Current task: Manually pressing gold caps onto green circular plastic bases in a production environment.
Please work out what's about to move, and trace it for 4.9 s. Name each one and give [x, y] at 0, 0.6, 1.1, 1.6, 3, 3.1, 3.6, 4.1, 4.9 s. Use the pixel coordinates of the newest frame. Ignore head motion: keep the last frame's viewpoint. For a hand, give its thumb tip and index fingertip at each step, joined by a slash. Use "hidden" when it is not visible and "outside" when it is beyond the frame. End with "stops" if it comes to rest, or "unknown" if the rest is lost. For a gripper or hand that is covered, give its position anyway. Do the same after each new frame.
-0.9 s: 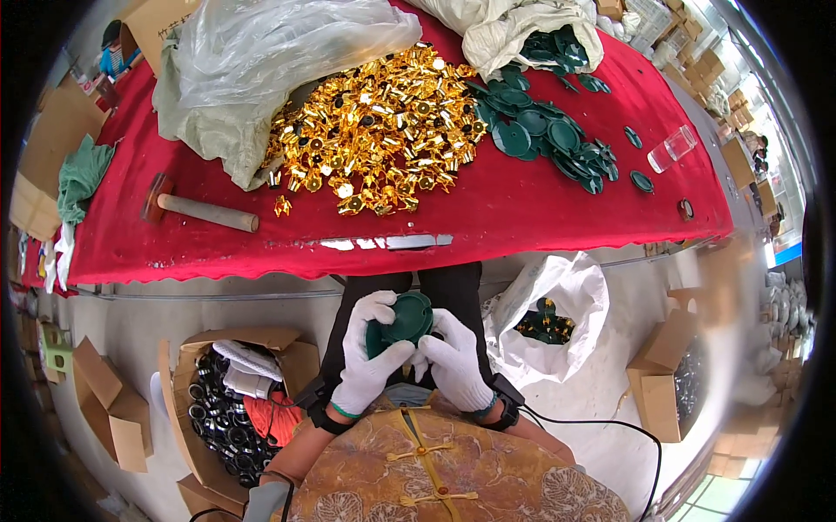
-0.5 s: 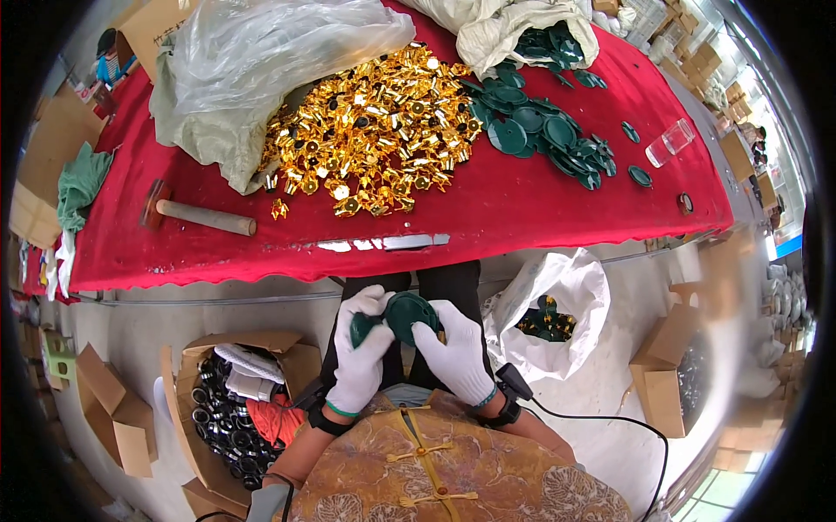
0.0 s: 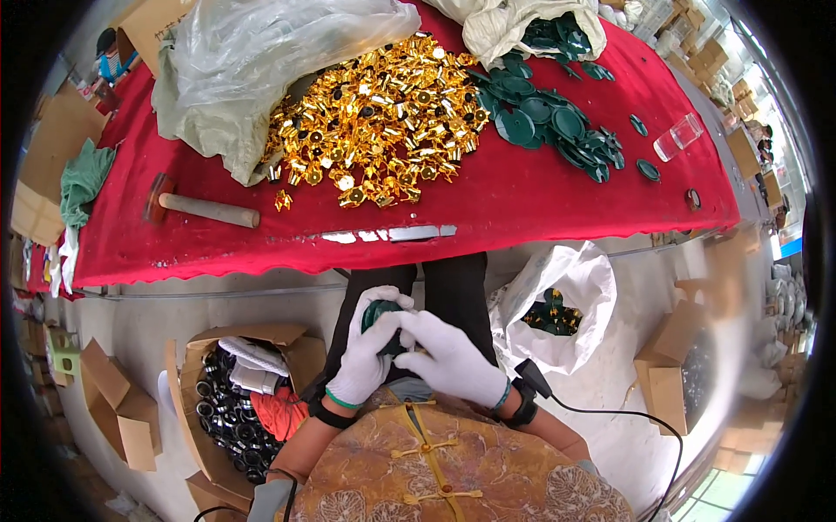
stack of green round plastic bases: [384, 324] [394, 335] [392, 336] [394, 336] [389, 341] [393, 339] [379, 319] [377, 316] hidden
shiny gold cap: hidden [416, 320] [414, 325] [412, 330] [399, 334] [398, 335] [386, 313] [384, 321] [381, 334]
left hand: [383, 311]/[393, 292] [379, 299]/[400, 296] [371, 299]/[395, 300] [377, 301]/[400, 302] [402, 327]/[402, 313] [394, 307]/[396, 305] [378, 286]/[386, 289] [400, 317]/[383, 297] [373, 311]/[382, 314]
right hand: [398, 359]/[397, 316] [414, 335]/[410, 289] [409, 338]/[398, 311] [417, 338]/[409, 316] [407, 345]/[399, 318] [399, 339]/[394, 327] [392, 328]/[385, 302] [392, 315]/[390, 332] [377, 342]/[369, 326]

